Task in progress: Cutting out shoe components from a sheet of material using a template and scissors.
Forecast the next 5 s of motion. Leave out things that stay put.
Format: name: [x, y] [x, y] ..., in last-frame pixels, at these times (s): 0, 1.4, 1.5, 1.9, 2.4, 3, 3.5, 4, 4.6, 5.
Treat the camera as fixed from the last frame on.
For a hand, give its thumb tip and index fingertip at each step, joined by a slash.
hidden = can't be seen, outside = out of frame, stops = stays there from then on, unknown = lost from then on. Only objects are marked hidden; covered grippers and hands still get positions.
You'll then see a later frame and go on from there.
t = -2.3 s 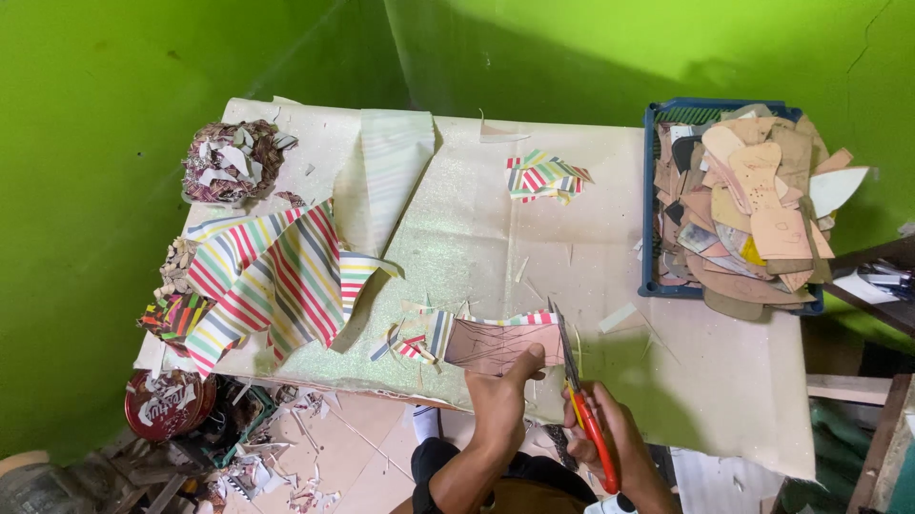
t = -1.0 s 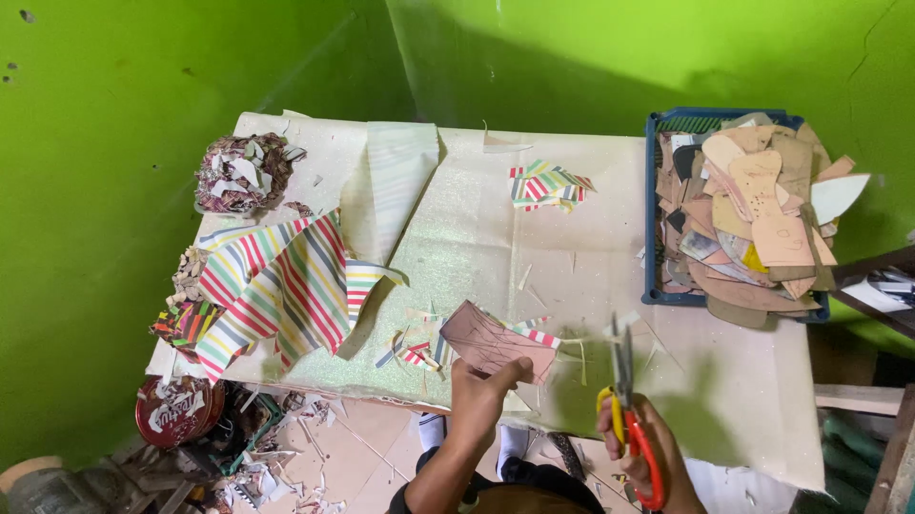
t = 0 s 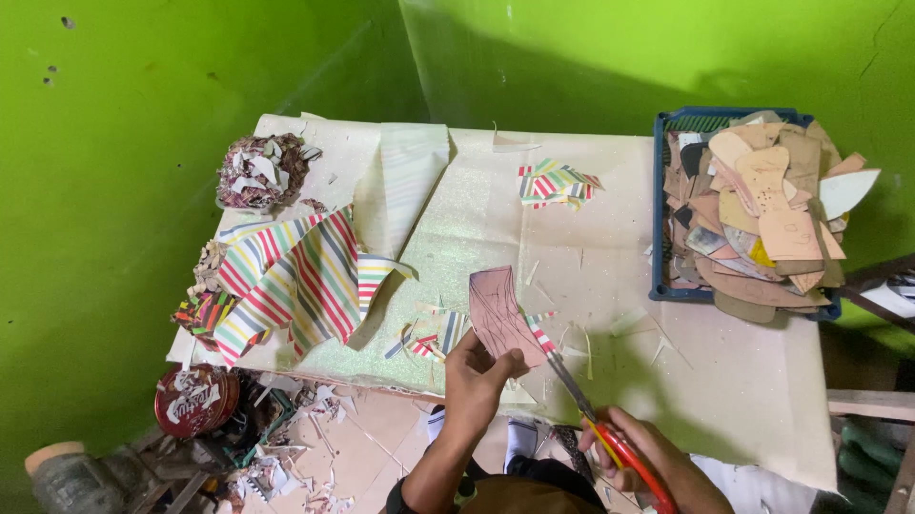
scissors with red and yellow handles: [595, 421] [564, 407] [563, 407] [565, 411] [567, 409] [568, 408] [566, 401] stops
left hand: [515, 351]/[514, 334] [505, 360]/[502, 353] [504, 360]/[499, 354] [509, 363]/[506, 352] [510, 361]/[508, 354] [513, 364]/[512, 354] [517, 365]/[516, 358] [514, 364]/[513, 355] [518, 366]/[516, 357] [510, 366]/[505, 354]
right hand: [611, 419]/[589, 449] [568, 455]/[562, 429] [572, 452]/[565, 428] [604, 464]/[551, 429] [595, 459]/[564, 431] [598, 461]/[566, 429] [606, 452]/[555, 420] [594, 447]/[552, 420] [587, 447]/[558, 414] [597, 460]/[556, 414]

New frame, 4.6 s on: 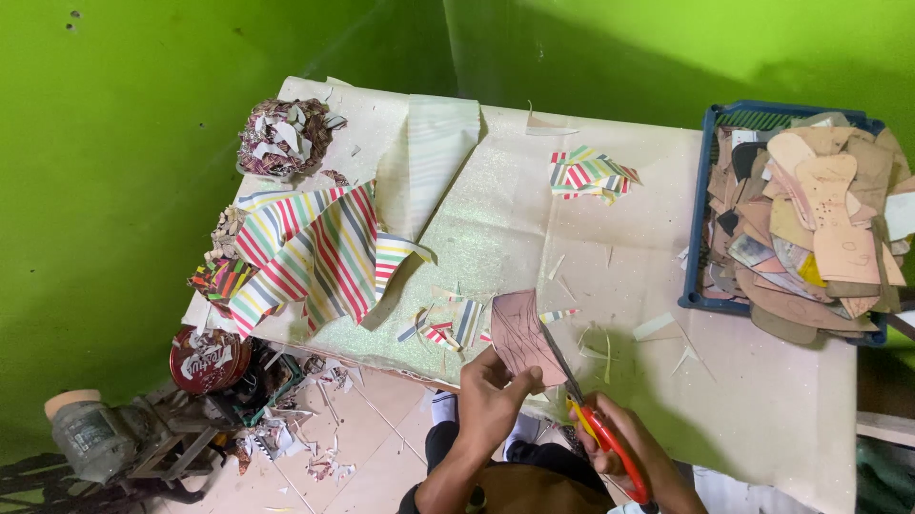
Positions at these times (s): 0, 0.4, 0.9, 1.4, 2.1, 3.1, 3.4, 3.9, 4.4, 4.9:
scissors with red and yellow handles: [580, 403] [581, 409] [555, 426] [505, 376] [454, 381] [463, 437] [456, 437] [439, 436] [444, 429] [417, 425]
pink template with striped fabric piece: [523, 338] [510, 335] [465, 329] [415, 329] [403, 359] [359, 357] [364, 368] stops
left hand: [536, 370]/[534, 360] [527, 368]/[523, 355] [484, 361]/[475, 332] [422, 363]/[420, 324] [390, 357]/[405, 338] [356, 347]/[368, 332] [362, 357]/[377, 340] [363, 354]/[377, 340] stops
right hand: [604, 460]/[571, 419] [614, 476]/[570, 420] [577, 478]/[547, 437] [461, 394]/[484, 370] [425, 398]/[444, 381] [472, 461]/[460, 458] [473, 435]/[444, 454] [417, 472]/[428, 445] [449, 434]/[436, 437] [402, 479]/[419, 425]

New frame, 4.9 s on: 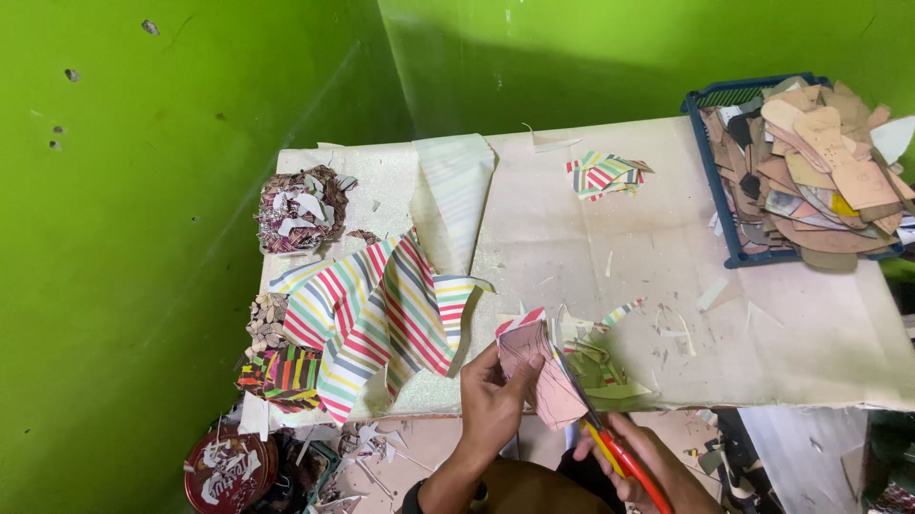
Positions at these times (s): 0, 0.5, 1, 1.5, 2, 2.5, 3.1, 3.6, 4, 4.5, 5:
pink template with striped fabric piece: [542, 373] [543, 372] [543, 368] [543, 369] [541, 374] [542, 379] [536, 372] [548, 387] [546, 396] stops
left hand: [538, 359]/[540, 345] [539, 358]/[541, 344] [540, 355]/[540, 339] [540, 356]/[540, 344] [535, 360]/[538, 350] [537, 363]/[540, 352] [532, 359]/[535, 347] [544, 371]/[547, 361] [543, 381]/[546, 370] [538, 388]/[539, 376] [542, 389]/[541, 379]
right hand: [625, 474]/[583, 428] [614, 407]/[591, 439] [614, 481]/[583, 429] [607, 476]/[575, 405] [599, 473]/[571, 393] [594, 471]/[570, 393] [635, 478]/[582, 410] [596, 479]/[585, 405] [578, 487]/[587, 403] [563, 488]/[607, 389] [558, 492]/[606, 393]

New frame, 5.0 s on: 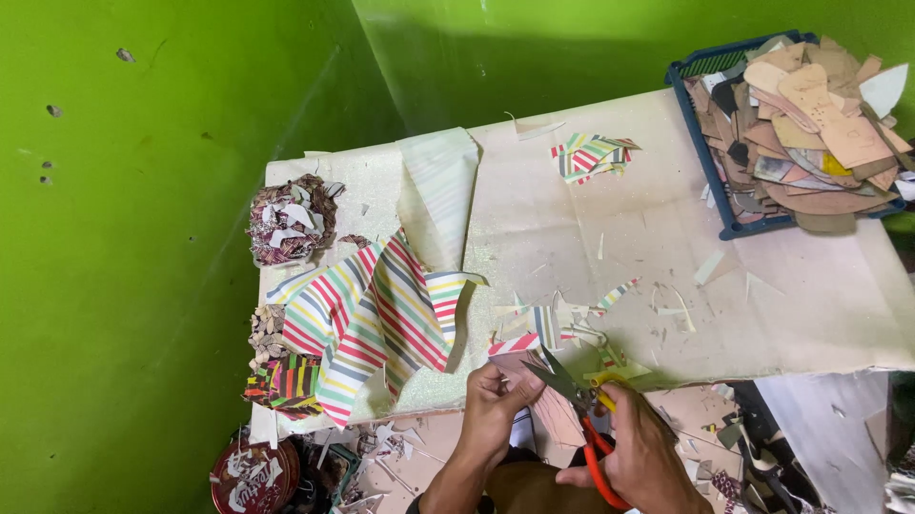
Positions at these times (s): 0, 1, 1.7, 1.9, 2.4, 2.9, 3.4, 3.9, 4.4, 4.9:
scissors with red and yellow handles: [583, 405] [577, 403] [573, 396] [571, 393] [570, 389] [591, 419] [600, 424] [604, 429] [603, 432] [597, 417]
left hand: [538, 380]/[537, 369] [535, 379]/[533, 365] [528, 368]/[527, 348] [527, 367]/[527, 349] [530, 362]/[529, 344] [532, 367]/[535, 352] [539, 372]/[545, 356] stops
right hand: [561, 481]/[604, 379] [556, 477]/[604, 382] [549, 468]/[589, 371] [546, 460]/[593, 369] [550, 447]/[594, 373] [585, 469]/[583, 391] [596, 462]/[580, 390] [592, 470]/[581, 393] [584, 472]/[577, 394] [574, 471]/[589, 395]

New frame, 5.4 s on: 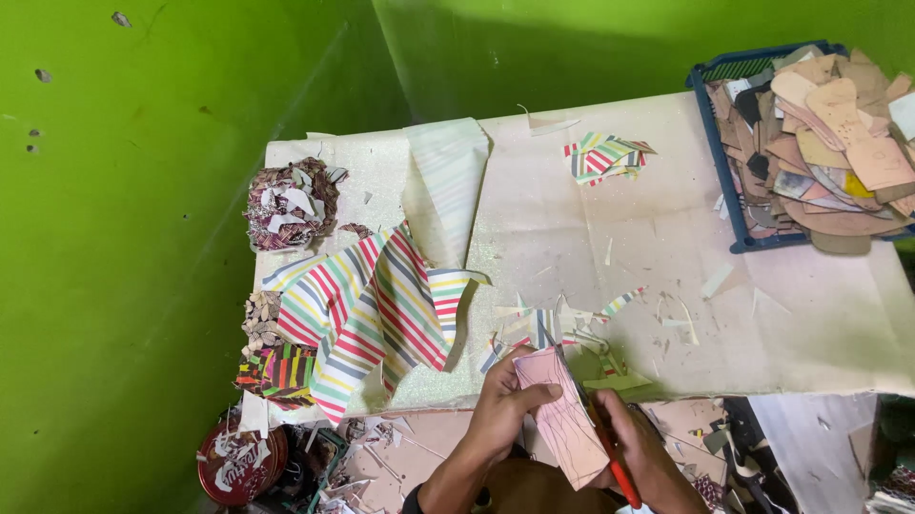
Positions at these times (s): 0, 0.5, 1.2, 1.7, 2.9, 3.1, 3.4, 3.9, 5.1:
scissors with red and yellow handles: [599, 428] [593, 409] [616, 375] [667, 355] [749, 354] [770, 348] [768, 355] [754, 350] [726, 353]
pink template with striped fabric piece: [560, 414] [561, 410] [576, 388] [647, 362] [765, 374] [761, 376] [779, 392] [727, 419] [712, 443]
left hand: [555, 391]/[552, 370] [555, 388]/[553, 365] [570, 361]/[569, 334] [629, 321]/[630, 306] [737, 329]/[738, 318] [732, 332]/[731, 321] [762, 350]/[752, 339] [729, 381]/[717, 378] [736, 410]/[724, 403]
right hand: [573, 460]/[586, 399] [577, 450]/[587, 404] [610, 402]/[609, 376] [673, 379]/[665, 355] [765, 383]/[762, 365] [774, 394]/[765, 363] [768, 385]/[764, 361] [761, 382]/[749, 359] [750, 381]/[743, 349]

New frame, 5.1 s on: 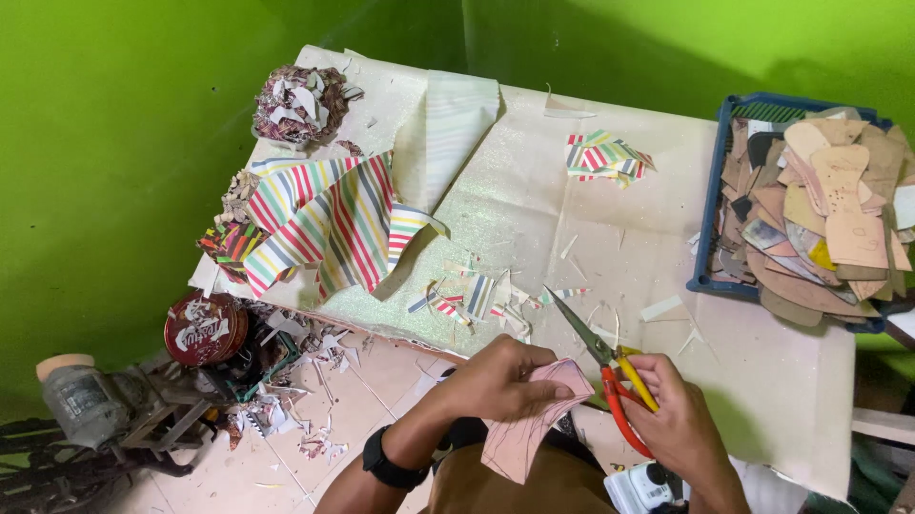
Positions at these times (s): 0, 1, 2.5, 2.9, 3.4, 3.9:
scissors with red and yellow handles: [609, 363] [606, 344] [523, 280] [503, 286] [506, 321] [482, 337]
pink template with striped fabric piece: [532, 415] [534, 401] [441, 269] [421, 275] [392, 251] [394, 251]
left hand: [564, 394]/[562, 388] [567, 381]/[569, 372] [427, 273]/[455, 269] [445, 279]/[451, 272] [418, 250]/[422, 246] [419, 250]/[424, 242]
right hand: [617, 394]/[626, 365] [588, 378]/[616, 349] [478, 290]/[505, 294] [465, 292]/[491, 297] [485, 333]/[509, 326] [452, 354]/[482, 328]

